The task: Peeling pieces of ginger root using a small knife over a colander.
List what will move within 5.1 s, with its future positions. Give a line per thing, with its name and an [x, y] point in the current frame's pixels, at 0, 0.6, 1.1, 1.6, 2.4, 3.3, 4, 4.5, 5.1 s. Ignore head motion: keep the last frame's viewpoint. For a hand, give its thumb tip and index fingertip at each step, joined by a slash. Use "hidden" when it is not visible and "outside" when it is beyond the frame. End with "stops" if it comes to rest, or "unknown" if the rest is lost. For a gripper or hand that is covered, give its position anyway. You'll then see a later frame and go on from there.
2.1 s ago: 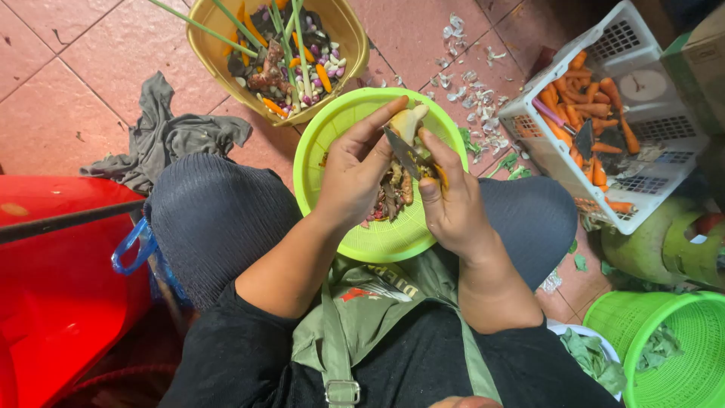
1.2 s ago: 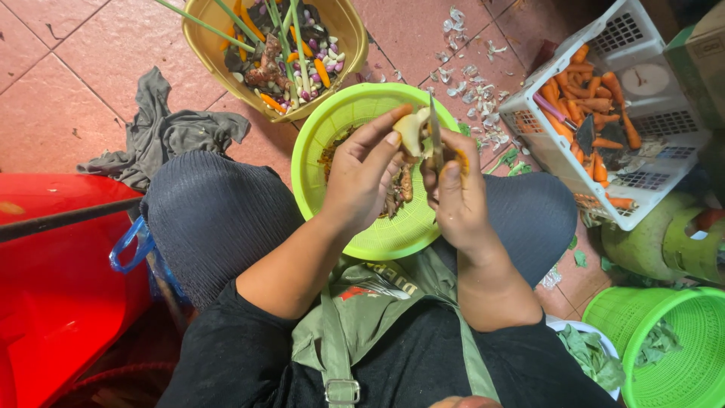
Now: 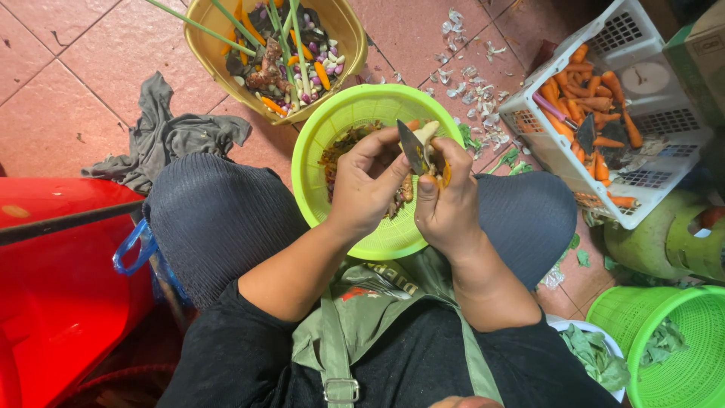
red-handled knife: [421, 168] [441, 155] [434, 157] [416, 176] [419, 170] [416, 167] [453, 153] [412, 171] [408, 176]
pale peeled ginger piece: [425, 137] [415, 150] [409, 155] [400, 127] [414, 141] [413, 145] [424, 173] [396, 125] [396, 129]
left hand: [410, 157]/[415, 127] [401, 150]/[412, 135] [402, 152]/[409, 132] [387, 139]/[395, 108] [408, 159]/[412, 131] [401, 148]/[416, 133] [415, 167]/[435, 159] [388, 135]/[395, 108] [390, 142]/[396, 111]
right hand: [421, 175]/[441, 140] [452, 164]/[447, 142] [434, 163]/[440, 127] [417, 183]/[424, 136] [420, 178]/[433, 147] [415, 174]/[427, 126] [474, 143]/[446, 133] [412, 179]/[420, 133] [400, 183]/[413, 140]

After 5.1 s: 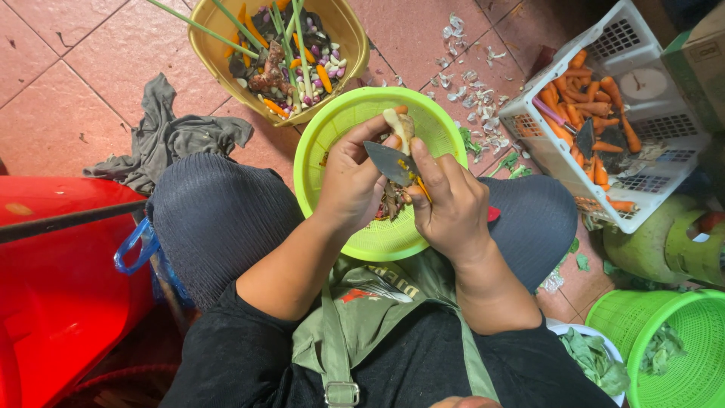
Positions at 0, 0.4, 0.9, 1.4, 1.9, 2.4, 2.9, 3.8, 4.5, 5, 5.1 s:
red-handled knife: [410, 177] [415, 172] [420, 170] [419, 168] [446, 162] [408, 174] [409, 166] stops
pale peeled ginger piece: [399, 129] [414, 140] [418, 143] [422, 148] [402, 129] [395, 125] [404, 136] [408, 140] [415, 147] [405, 133] [402, 130]
left hand: [393, 142]/[399, 111] [409, 158]/[416, 127] [416, 164]/[424, 135] [413, 170]/[428, 143] [393, 141]/[404, 104] [380, 127]/[392, 110] [397, 149]/[404, 122] [401, 151]/[406, 127] [405, 154]/[411, 132] [388, 136]/[402, 119] [386, 137]/[401, 118]
right hand: [402, 184]/[416, 141] [412, 180]/[428, 155] [418, 180]/[435, 144] [420, 178]/[436, 144] [449, 161]/[452, 126] [401, 182]/[417, 137] [405, 178]/[423, 149] [415, 175]/[430, 131] [417, 169]/[429, 132] [423, 175]/[436, 126] [414, 177]/[434, 126]

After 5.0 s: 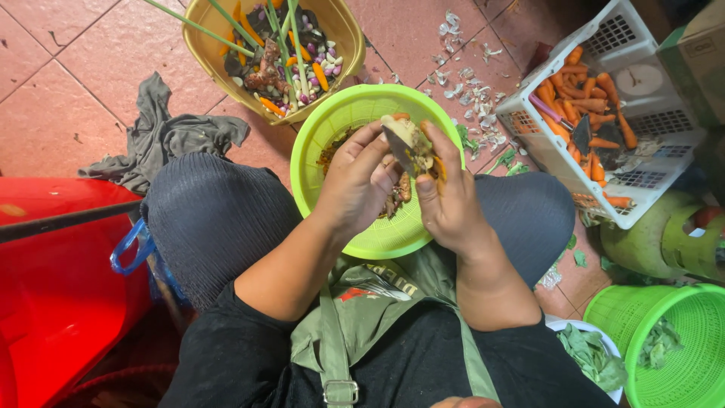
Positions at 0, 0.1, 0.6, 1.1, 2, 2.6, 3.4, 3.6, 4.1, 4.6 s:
red-handled knife: [412, 168] [409, 167] [425, 152] [410, 157] [416, 157] [408, 161] [405, 164] [418, 160] [421, 151] [397, 137]
pale peeled ginger piece: [402, 133] [399, 130] [405, 147] [413, 146] [396, 141] [402, 134] [405, 144] [403, 155] [396, 150] [386, 141]
left hand: [385, 136]/[399, 119] [383, 137]/[398, 118] [390, 149]/[399, 131] [396, 149]/[403, 135] [388, 145]/[397, 123] [398, 150]/[402, 126] [396, 156]/[407, 134] [390, 144]/[403, 145] [383, 133]/[401, 137] [377, 130]/[393, 143]
right hand: [421, 175]/[433, 125] [411, 176]/[430, 126] [432, 156]/[426, 132] [408, 164]/[428, 130] [420, 164]/[424, 127] [406, 169]/[421, 128] [401, 174]/[413, 143] [422, 164]/[414, 149] [429, 155]/[414, 133] [402, 150]/[402, 124]

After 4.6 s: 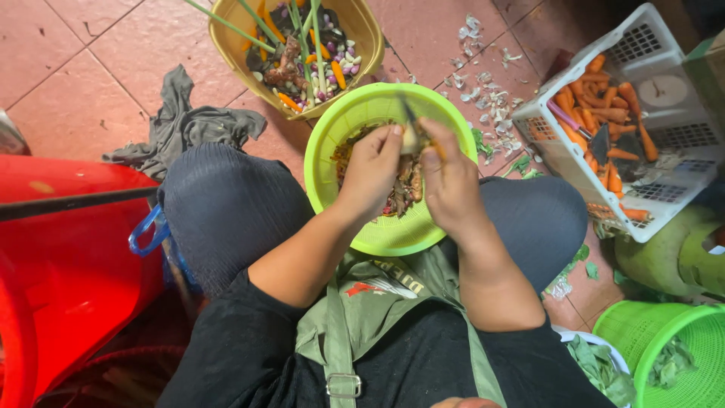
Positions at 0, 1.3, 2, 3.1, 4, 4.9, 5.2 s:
red-handled knife: [419, 136] [467, 141] [467, 147] [420, 169] [436, 163] [438, 176] [446, 159]
pale peeled ginger piece: [408, 139] [319, 56] stops
knobby brown ginger piece: hidden hidden [428, 147] [409, 129] [425, 159] stops
left hand: [398, 129]/[414, 142] [396, 165]/[402, 147] [428, 158]/[432, 128] [397, 136]/[403, 112] [422, 162]/[423, 146] [419, 164]/[420, 144] [426, 166]/[430, 148]
right hand: [424, 149]/[426, 123] [453, 149]/[453, 115] [438, 154]/[445, 134] [421, 178]/[437, 129] [444, 170]/[442, 152] [448, 185]/[444, 142] [458, 164]/[441, 143]

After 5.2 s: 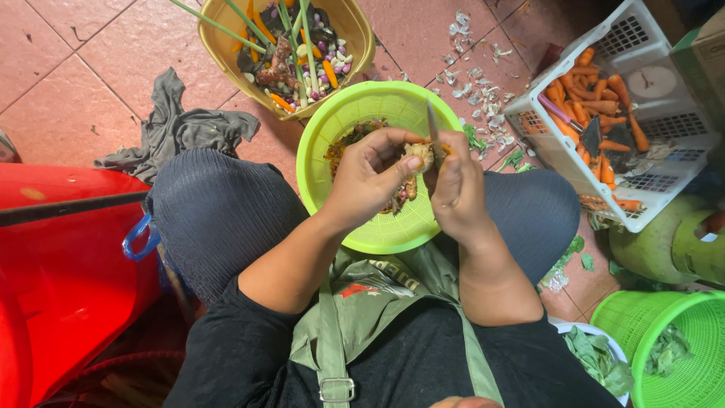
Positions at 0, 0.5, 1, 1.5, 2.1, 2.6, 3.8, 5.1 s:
red-handled knife: [437, 153] [420, 161] [424, 151] [453, 145] [411, 163] [414, 151] [412, 159] [427, 150]
knobby brown ginger piece: [418, 156] [413, 135] [415, 145] [410, 135] [400, 130] [408, 142] [413, 141] [405, 133]
left hand: [418, 160]/[421, 142] [403, 144]/[412, 117] [413, 150]/[416, 129] [401, 136]/[412, 117] [390, 130]/[398, 117] [400, 139]/[403, 126] [406, 150]/[412, 125] [394, 145]/[399, 109]
right hand: [449, 157]/[431, 137] [429, 168]/[430, 121] [430, 155]/[428, 136] [472, 148]/[439, 124] [409, 170]/[421, 124] [421, 161]/[420, 140] [416, 165]/[427, 127] [434, 157]/[440, 118]

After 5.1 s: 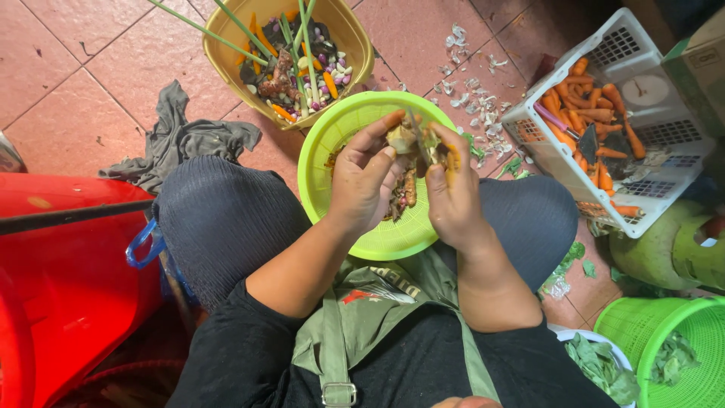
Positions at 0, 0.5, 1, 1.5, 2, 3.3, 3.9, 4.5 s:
red-handled knife: [426, 156] [414, 168] [427, 150] [438, 148] [445, 157] [419, 161] [439, 147] [423, 167]
knobby brown ginger piece: [404, 139] [408, 138] [409, 158] [413, 167] [416, 152] [407, 161] [421, 179] [409, 138]
left hand: [394, 152]/[398, 116] [407, 159]/[403, 128] [417, 167]/[414, 140] [423, 173]/[416, 149] [413, 162]/[409, 142] [414, 171]/[403, 147] [427, 182]/[421, 157] [402, 148]/[403, 122]
right hand: [432, 163]/[438, 125] [414, 173]/[427, 124] [436, 161]/[429, 149] [448, 153]/[427, 142] [474, 143]/[430, 139] [425, 167]/[425, 136] [451, 149]/[432, 139] [431, 171]/[434, 125]

